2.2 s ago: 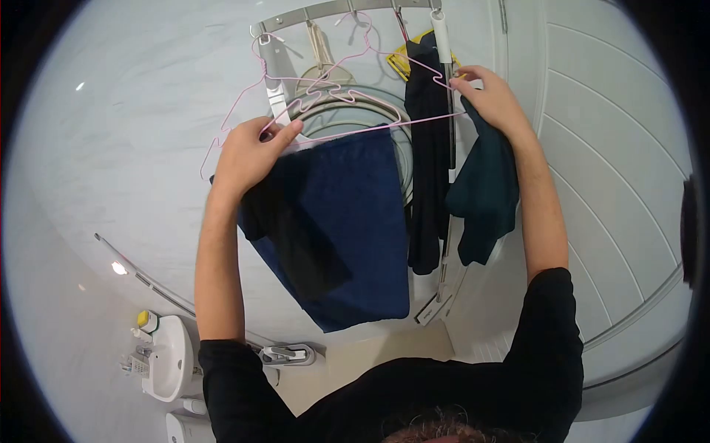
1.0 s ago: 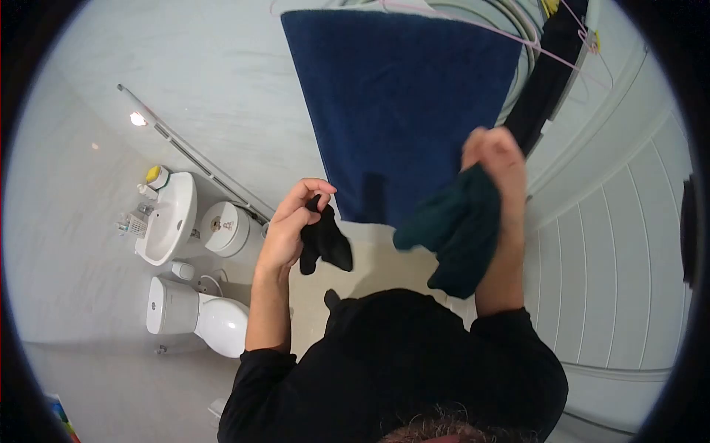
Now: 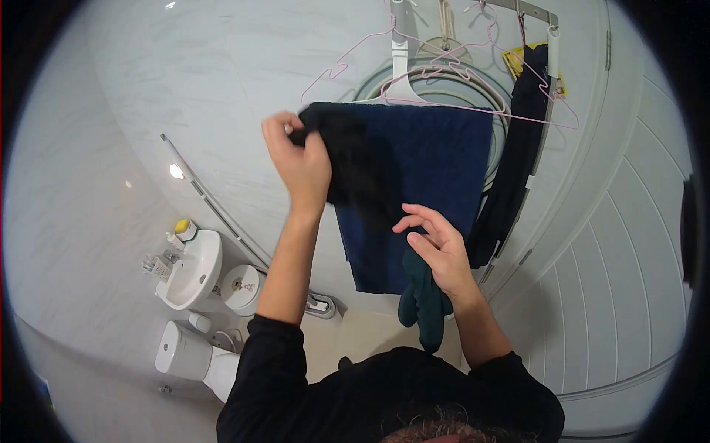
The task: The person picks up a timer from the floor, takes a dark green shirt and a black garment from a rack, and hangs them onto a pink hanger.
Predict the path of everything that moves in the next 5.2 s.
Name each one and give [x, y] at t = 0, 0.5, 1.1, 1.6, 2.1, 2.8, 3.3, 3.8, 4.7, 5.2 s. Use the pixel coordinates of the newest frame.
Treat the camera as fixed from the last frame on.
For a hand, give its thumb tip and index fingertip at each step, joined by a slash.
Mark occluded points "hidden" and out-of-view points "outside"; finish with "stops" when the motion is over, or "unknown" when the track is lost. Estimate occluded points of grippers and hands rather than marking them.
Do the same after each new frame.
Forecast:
dark green shirt: [425, 297] [434, 309] [436, 297] [456, 272] [405, 265] [363, 276] [352, 283] [313, 290] [282, 323] [246, 342]
black garment: [353, 161] [361, 136] [350, 140] [343, 154] stops
left hand: [309, 135]/[300, 128] [348, 103]/[360, 86] [355, 95]/[340, 90] [411, 278]/[406, 256] [366, 278]/[361, 269] [312, 236]/[300, 234] [331, 311]/[324, 304] [294, 310]/[285, 306] [251, 320]/[248, 316] [240, 311]/[246, 314]
right hand: [410, 237]/[404, 211] [440, 248]/[431, 237] [452, 234]/[443, 230] [506, 213]/[494, 214] [435, 203]/[434, 210] [381, 257]/[371, 250] [367, 246]/[362, 242] [341, 268]/[329, 258] [322, 312]/[318, 295] [262, 324]/[259, 316]

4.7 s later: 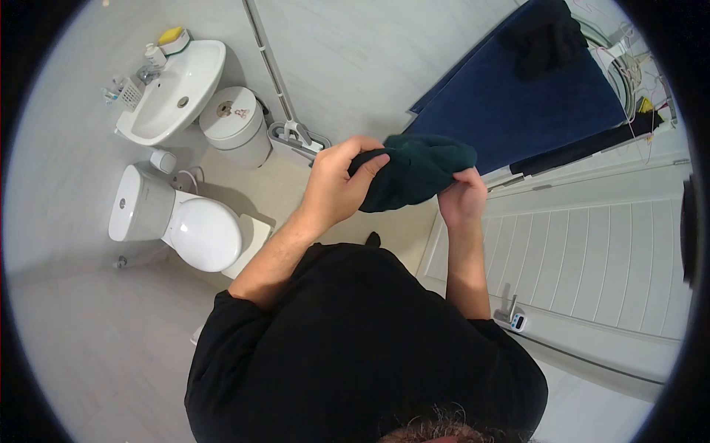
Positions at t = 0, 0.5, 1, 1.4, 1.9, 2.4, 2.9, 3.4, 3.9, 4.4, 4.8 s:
dark green shirt: [413, 171] [352, 192] [342, 184] [405, 137] [357, 182] [405, 138] [386, 117] [389, 143] [369, 208] [363, 173] [369, 159]
left hand: [382, 158]/[379, 151] [365, 142]/[371, 148] [377, 107]/[382, 85] [342, 151]/[338, 146] [401, 132]/[404, 122] [325, 101]/[315, 104] [275, 78]/[250, 76] [247, 119]/[262, 111] [299, 146]/[310, 152] [284, 127]/[291, 130] [275, 101]/[283, 107]
right hand: [458, 169]/[450, 148] [379, 167]/[382, 153] [345, 168]/[338, 152] [477, 102]/[455, 91] [429, 149]/[447, 115] [510, 64]/[511, 63] [506, 117]/[523, 120] [460, 174]/[453, 173] [460, 222]/[440, 218] [462, 178]/[461, 180] [470, 160]/[466, 165]

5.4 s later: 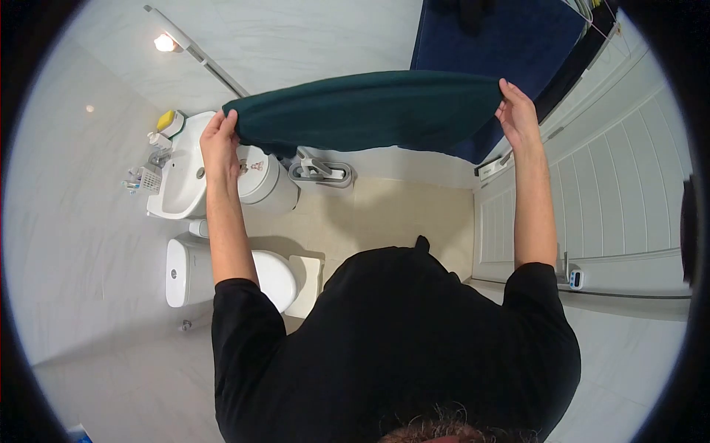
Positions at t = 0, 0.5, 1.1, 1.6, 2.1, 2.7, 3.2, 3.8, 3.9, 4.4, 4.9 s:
dark green shirt: [369, 112] [379, 137] [390, 163] [332, 174] [315, 173] [295, 174] [321, 192] [391, 160] [379, 170] [382, 140] [372, 126]
left hand: [234, 111]/[235, 108] [254, 117]/[249, 99] [274, 139]/[272, 123] [284, 146]/[284, 108] [289, 169]/[303, 106] [208, 180]/[202, 120] [236, 184]/[232, 153] [355, 145]/[348, 135] [344, 147]/[336, 137] [325, 117]/[308, 120] [281, 83]/[288, 78]
right hand: [502, 81]/[497, 83] [515, 100]/[512, 96] [498, 147]/[493, 144] [461, 211]/[452, 203] [370, 186]/[360, 154] [364, 170]/[349, 150] [388, 156]/[393, 153] [421, 142]/[407, 112] [436, 147]/[428, 127] [438, 97]/[441, 91] [459, 62]/[458, 63]

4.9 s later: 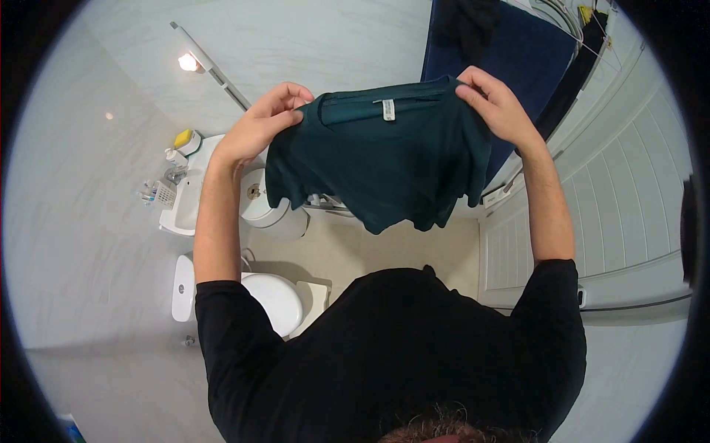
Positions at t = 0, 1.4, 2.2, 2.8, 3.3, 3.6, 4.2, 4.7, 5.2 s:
dark green shirt: [383, 153] [378, 211] [398, 172] [359, 156] [342, 193] [334, 217] [327, 270] [344, 239] [321, 228]
left hand: [304, 111]/[309, 107] [343, 133]/[347, 148] [361, 136]/[358, 117] [320, 88]/[347, 84] [286, 141]/[322, 144] [264, 183]/[302, 180] [284, 283]/[300, 275] [258, 252]/[284, 237] [238, 204]/[276, 192]
right hand: [459, 94]/[458, 95] [397, 147]/[403, 134] [388, 103]/[399, 99] [418, 161]/[421, 155] [378, 199]/[375, 192] [370, 242]/[366, 234] [380, 281]/[371, 277] [398, 217]/[399, 215] [391, 265]/[390, 259]

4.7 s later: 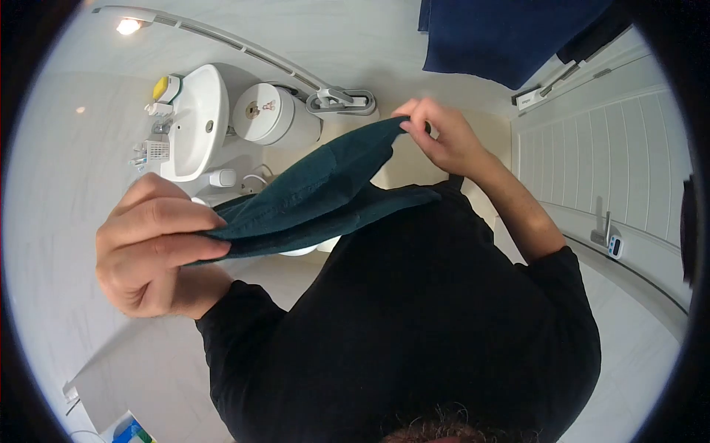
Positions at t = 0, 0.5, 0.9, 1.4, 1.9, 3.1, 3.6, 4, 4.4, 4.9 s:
dark green shirt: [322, 194] [294, 176] [307, 71] [344, 23] [476, 81] [493, 113] [525, 49] [635, 134] [650, 145] [658, 132]
left hand: [192, 270]/[214, 243] [157, 209]/[195, 173] [122, 89]/[140, 66] [152, 37]/[176, 14] [239, 103]/[284, 84] [605, 30]/[578, 45] unknown
right hand: [408, 135]/[410, 134] [404, 194]/[403, 186] [462, 46]/[457, 37] outside unknown

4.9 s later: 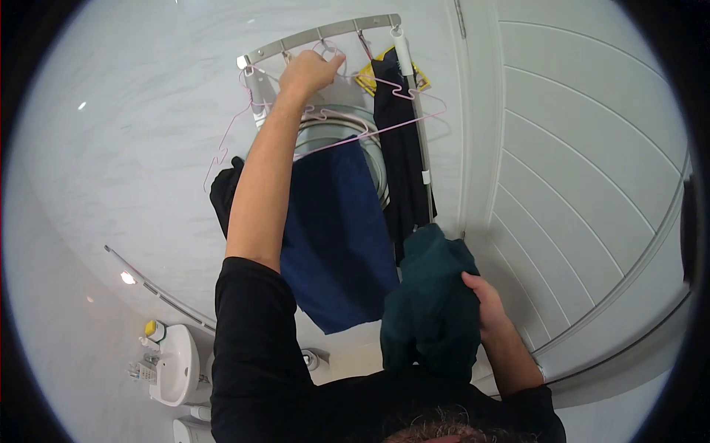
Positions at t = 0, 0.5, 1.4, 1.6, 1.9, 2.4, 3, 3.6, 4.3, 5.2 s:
dark green shirt: [430, 301] [468, 283] [351, 329] [305, 277] [262, 273] [262, 387] [213, 406] [248, 413] [218, 394] [233, 416]
pink wire hanger: [355, 109] [352, 70] [384, 226] [354, 284] [292, 299] [232, 355] [209, 386] [231, 385] [196, 379] [203, 393]
left hand: [332, 63]/[322, 71] [350, 12]/[340, 17] [348, 256]/[355, 245] [345, 343]/[347, 332] [284, 350]/[283, 345] [200, 347]/[213, 353] [171, 362]/[184, 374] [217, 365]/[225, 377] [150, 356]/[160, 367] [156, 369]/[166, 381]
right hand: [462, 273]/[435, 275] [503, 253]/[472, 247] [391, 231]/[371, 220] [321, 235]/[316, 243] [220, 281]/[243, 283] [209, 334]/[209, 322] [235, 410]/[225, 401] [223, 383]/[222, 379] [250, 370]/[248, 357] [263, 395]/[260, 391]

